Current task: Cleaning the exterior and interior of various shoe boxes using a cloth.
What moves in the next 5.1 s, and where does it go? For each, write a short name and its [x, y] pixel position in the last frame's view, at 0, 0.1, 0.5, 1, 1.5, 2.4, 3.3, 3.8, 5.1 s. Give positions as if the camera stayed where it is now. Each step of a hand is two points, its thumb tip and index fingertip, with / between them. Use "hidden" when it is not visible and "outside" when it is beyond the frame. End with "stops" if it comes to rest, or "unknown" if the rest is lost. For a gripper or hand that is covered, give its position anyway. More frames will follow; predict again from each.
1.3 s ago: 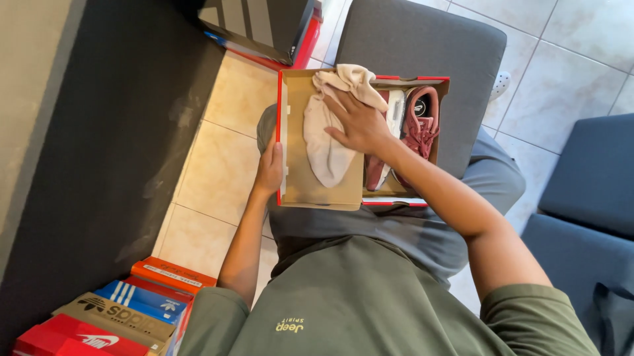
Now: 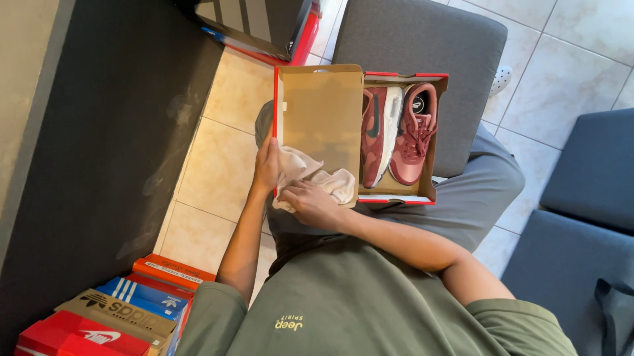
red Nike shoe box with pink sneakers: [361, 136] [360, 133] [363, 130] [362, 134] [361, 132] [408, 127] [407, 118] [406, 106] [313, 21]
beige cleaning cloth: [312, 178] [311, 178] [306, 173] [314, 103] [330, 151] [400, 138] [468, 163] [448, 174] [397, 167]
left hand: [274, 136]/[276, 120] [274, 137]/[276, 120] [275, 134]/[278, 117] [275, 134]/[280, 118] [277, 134]/[279, 117] [340, 152]/[336, 130] [353, 121]/[337, 108] [346, 105]/[338, 91] [288, 45]/[282, 51]
right hand: [292, 209]/[284, 202] [289, 213]/[282, 210] [299, 201]/[286, 202] [300, 126]/[291, 127] [341, 166]/[330, 171] [354, 169]/[360, 143] [450, 149]/[454, 153] [454, 138]/[440, 144] [415, 133]/[407, 136]

